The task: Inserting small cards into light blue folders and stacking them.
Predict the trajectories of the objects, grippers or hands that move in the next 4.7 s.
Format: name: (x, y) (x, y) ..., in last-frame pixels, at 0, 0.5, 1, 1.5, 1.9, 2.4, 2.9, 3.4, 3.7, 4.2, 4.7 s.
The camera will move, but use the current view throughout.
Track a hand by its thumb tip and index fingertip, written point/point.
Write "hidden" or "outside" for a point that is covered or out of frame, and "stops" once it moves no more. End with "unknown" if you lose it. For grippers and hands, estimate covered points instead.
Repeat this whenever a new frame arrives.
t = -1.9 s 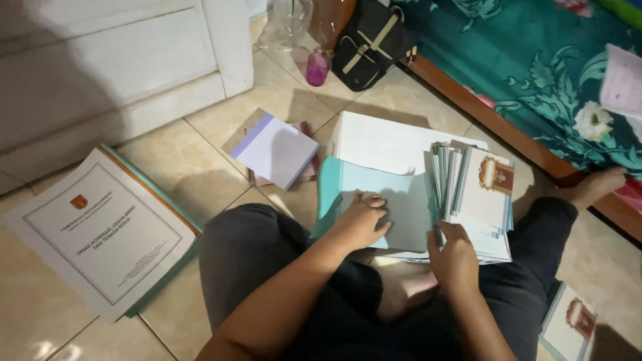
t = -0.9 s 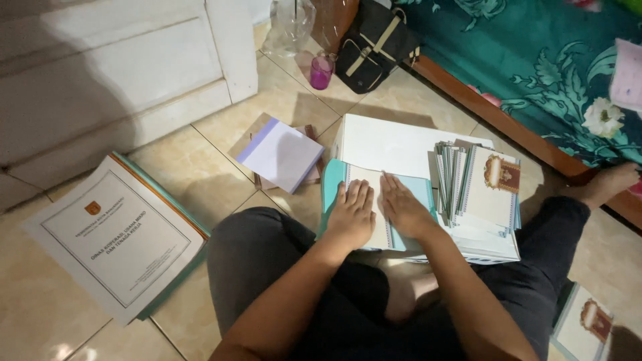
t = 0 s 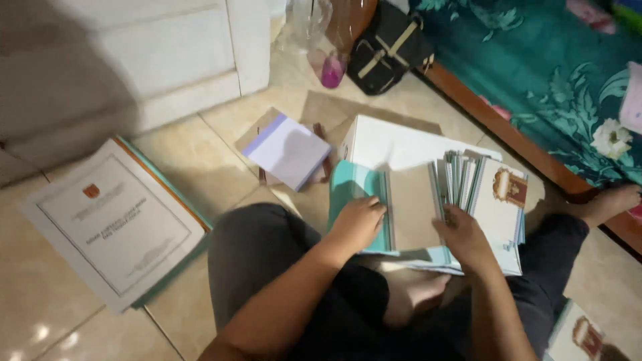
light blue folding invitation card: (409, 209) (354, 202) (359, 205) (376, 203) (445, 222) (464, 210) (440, 218) (432, 208) (496, 202) stops
light blue folding invitation card: hidden (401, 210) (401, 210) (401, 210) (401, 210) (401, 210) (401, 210) (401, 210) (401, 210) (412, 214) (422, 214)
left hand: (382, 213)/(383, 212) (371, 200)/(372, 187) (367, 210)/(367, 188) (387, 244)/(385, 228) (441, 265)/(454, 254) (424, 248)/(438, 236) (416, 257)/(420, 238) (417, 258)/(422, 224) (417, 264)/(415, 233) (410, 239)/(405, 224) (385, 208)/(388, 196)
right hand: (428, 221)/(442, 212) (369, 244)/(372, 218) (375, 232)/(376, 204) (420, 246)/(413, 238) (454, 228)/(445, 226) (476, 228)/(472, 229) (454, 208)/(458, 212) (441, 216)/(443, 217) (497, 209)/(523, 206) (424, 248)/(445, 243) (420, 241)/(419, 220)

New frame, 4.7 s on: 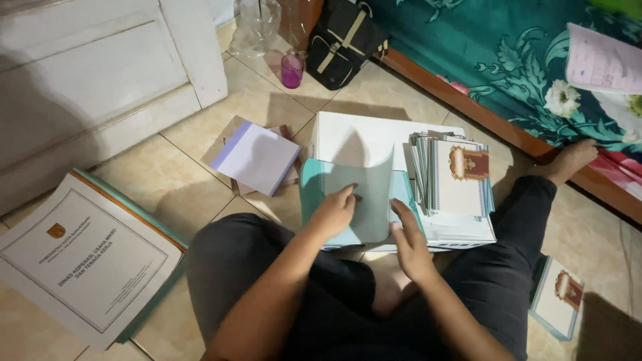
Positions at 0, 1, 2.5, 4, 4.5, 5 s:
light blue folding invitation card: (366, 199) (337, 197) (334, 216) (463, 177) stops
light blue folding invitation card: hidden (375, 197) (375, 197) (375, 197) (369, 201) (335, 204)
left hand: (355, 196)/(357, 184) (337, 191)/(323, 168) (333, 199)/(337, 186) (391, 238)/(382, 208) (385, 207)/(372, 200) (354, 204)/(349, 184)
right hand: (391, 223)/(389, 203) (365, 242)/(372, 215) (347, 215)/(347, 189) (443, 219)/(460, 211) (408, 219)/(402, 208) (358, 228)/(360, 206)

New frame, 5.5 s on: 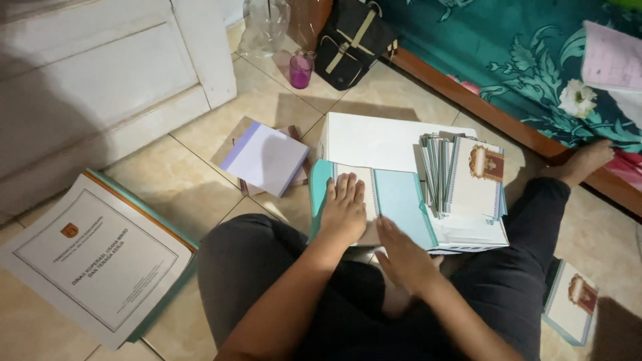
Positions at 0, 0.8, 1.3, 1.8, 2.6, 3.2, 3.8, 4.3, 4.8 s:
light blue folding invitation card: (353, 204) (358, 203) (363, 201) (388, 208) (368, 208) (376, 195) (376, 197) (364, 210) (364, 209)
left hand: (364, 204)/(362, 184) (327, 189)/(311, 178) (331, 182)/(328, 187) (358, 187)/(344, 172) (351, 200)/(338, 172) (359, 189)/(335, 157) (354, 191)/(335, 159) (368, 209)/(367, 184) (369, 219)/(364, 190)

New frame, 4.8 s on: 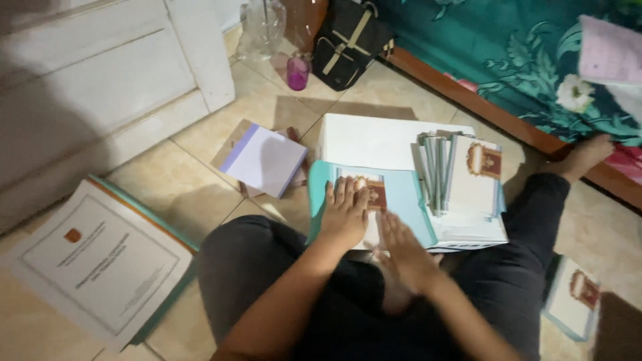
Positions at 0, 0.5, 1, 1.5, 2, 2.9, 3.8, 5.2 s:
light blue folding invitation card: (361, 211) (391, 197) (476, 172) (477, 178) stops
light blue folding invitation card: (403, 195) (403, 195) (403, 195) (384, 197) (373, 201) (332, 205) (350, 206) (329, 211)
left hand: (367, 221)/(362, 191) (403, 249)/(410, 239) (338, 204)/(308, 172) (331, 196)/(300, 170) (354, 211)/(340, 171) (351, 190)/(339, 162) (341, 207)/(341, 182) (337, 199)/(336, 179)
right hand: (375, 246)/(382, 213) (413, 224)/(411, 211) (446, 200)/(463, 194) (405, 222)/(419, 210) (421, 212)/(426, 203) (363, 242)/(356, 223) (366, 224)/(378, 214) (341, 215)/(345, 187)

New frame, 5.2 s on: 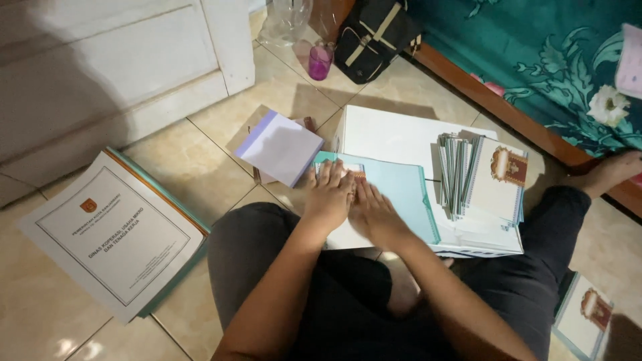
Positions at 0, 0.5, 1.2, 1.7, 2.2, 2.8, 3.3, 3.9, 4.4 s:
light blue folding invitation card: (343, 206) (348, 206) (494, 171) (494, 182) stops
light blue folding invitation card: (396, 191) (396, 191) (396, 191) (374, 202) (357, 199) (348, 203) (361, 198) (373, 208) (357, 212)
left hand: (350, 193)/(350, 173) (343, 181)/(327, 159) (394, 216)/(390, 191) (390, 226)/(376, 196) (360, 168)/(356, 156) (359, 197)/(356, 173) (332, 181)/(307, 163) (368, 212)/(366, 192) (359, 199)/(354, 174)
right hand: (353, 210)/(359, 181) (366, 257)/(369, 224) (507, 173)/(509, 165) (416, 221)/(431, 214) (375, 235)/(371, 213) (365, 205)/(370, 181) (387, 205)/(390, 193) (392, 198)/(383, 192) (366, 212)/(367, 187)

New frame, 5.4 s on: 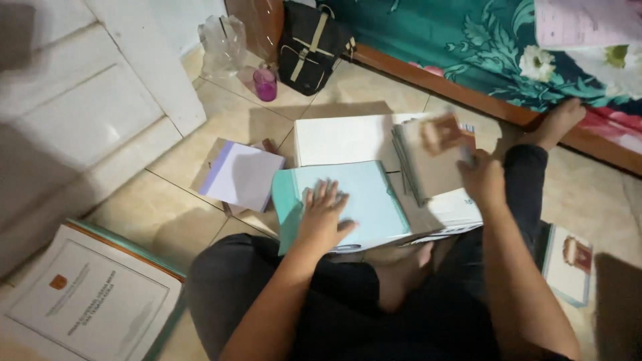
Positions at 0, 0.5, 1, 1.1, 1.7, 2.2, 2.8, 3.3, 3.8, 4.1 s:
light blue folding invitation card: (343, 205) (329, 203) (292, 213) (297, 210) (299, 203) (353, 197) (311, 208) (314, 208) (452, 155) (451, 161)
left hand: (356, 220)/(346, 192) (362, 226)/(351, 196) (324, 189)/(309, 164) (326, 199)/(321, 179) (324, 192)/(319, 172) (334, 211)/(331, 209) (318, 200)/(319, 181) (312, 199)/(314, 176) (370, 231)/(359, 201) (368, 237)/(356, 202)
right hand: (455, 167)/(464, 157) (385, 210)/(401, 198) (338, 249)/(341, 219) (338, 230)/(342, 206) (347, 225)/(356, 202) (393, 194)/(392, 188) (329, 212)/(329, 186) (342, 228)/(346, 209) (471, 161)/(482, 152) (429, 204)/(448, 190)

